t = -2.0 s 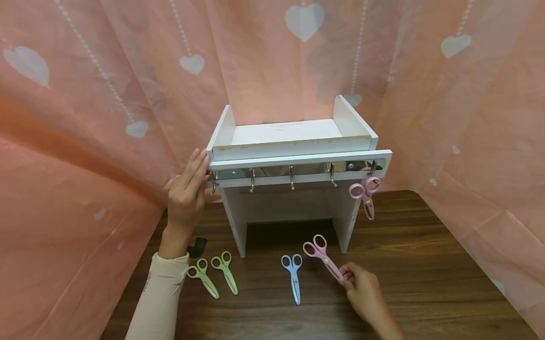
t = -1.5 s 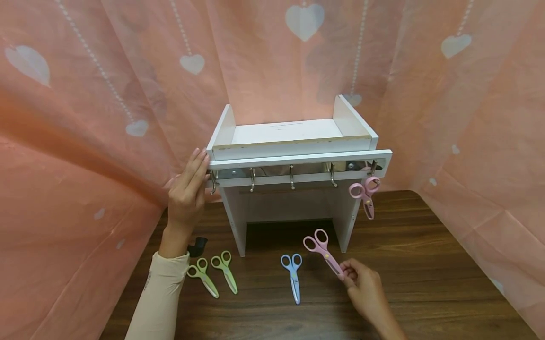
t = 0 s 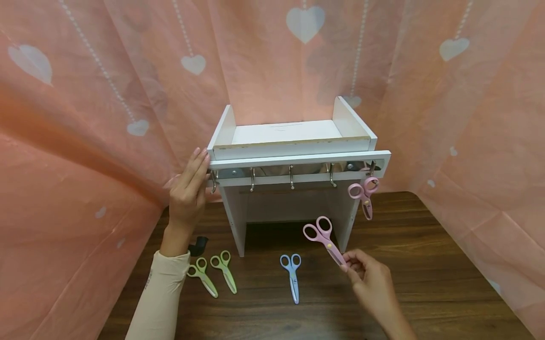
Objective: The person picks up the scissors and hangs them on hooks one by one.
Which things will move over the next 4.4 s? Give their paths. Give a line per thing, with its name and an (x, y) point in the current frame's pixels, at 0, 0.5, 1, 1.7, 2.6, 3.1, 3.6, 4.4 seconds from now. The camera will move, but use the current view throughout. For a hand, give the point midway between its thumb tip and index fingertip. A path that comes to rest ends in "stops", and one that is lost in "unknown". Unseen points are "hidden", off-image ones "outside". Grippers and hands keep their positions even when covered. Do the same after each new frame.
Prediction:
pink scissors: (327, 243) (330, 239) (332, 235) (336, 225) (337, 211) (334, 209) (332, 207) (333, 205)
right hand: (347, 265) (349, 260) (352, 257) (356, 249) (355, 236) (353, 233) (351, 230) (351, 227)

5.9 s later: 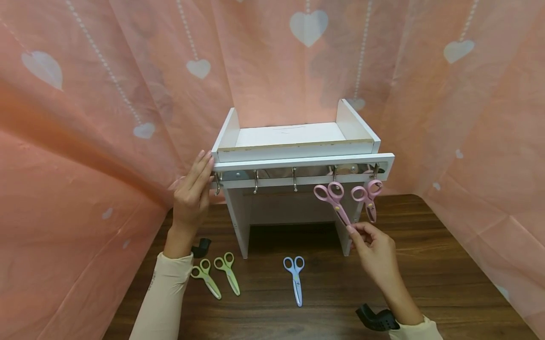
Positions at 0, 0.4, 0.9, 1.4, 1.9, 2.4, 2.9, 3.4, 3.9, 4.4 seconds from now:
right hand: (353, 229) (353, 230) (349, 238) (349, 243) (346, 248) (342, 251) (333, 259) (327, 268) (325, 269) (317, 276)

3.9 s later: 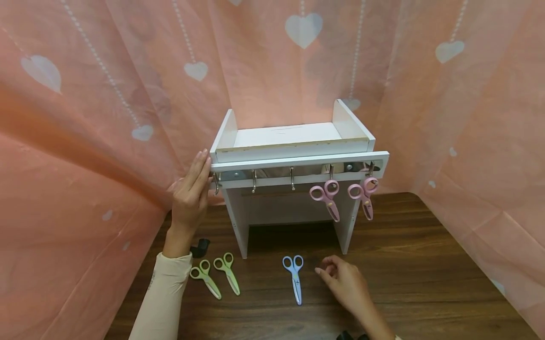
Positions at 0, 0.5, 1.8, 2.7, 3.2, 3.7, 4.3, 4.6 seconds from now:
right hand: (323, 267) (316, 274) (302, 289) (307, 293) (315, 292) (316, 292) stops

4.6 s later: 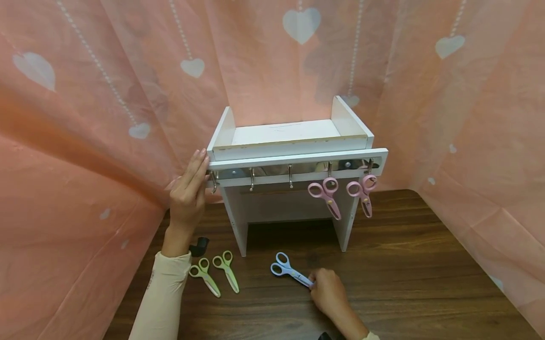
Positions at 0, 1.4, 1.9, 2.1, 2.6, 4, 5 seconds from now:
blue scissors: (290, 270) (295, 255) (299, 250) (299, 248) (299, 242) (300, 228) (297, 217)
right hand: (317, 287) (321, 272) (323, 268) (324, 266) (324, 261) (324, 249) (321, 238)

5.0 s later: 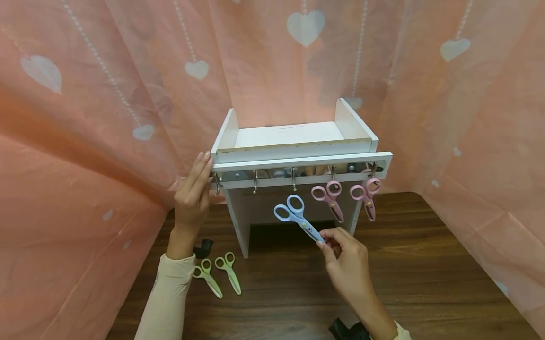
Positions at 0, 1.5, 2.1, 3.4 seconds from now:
blue scissors: (300, 220) (299, 209) (298, 208) (296, 204)
right hand: (324, 241) (322, 231) (318, 229) (324, 226)

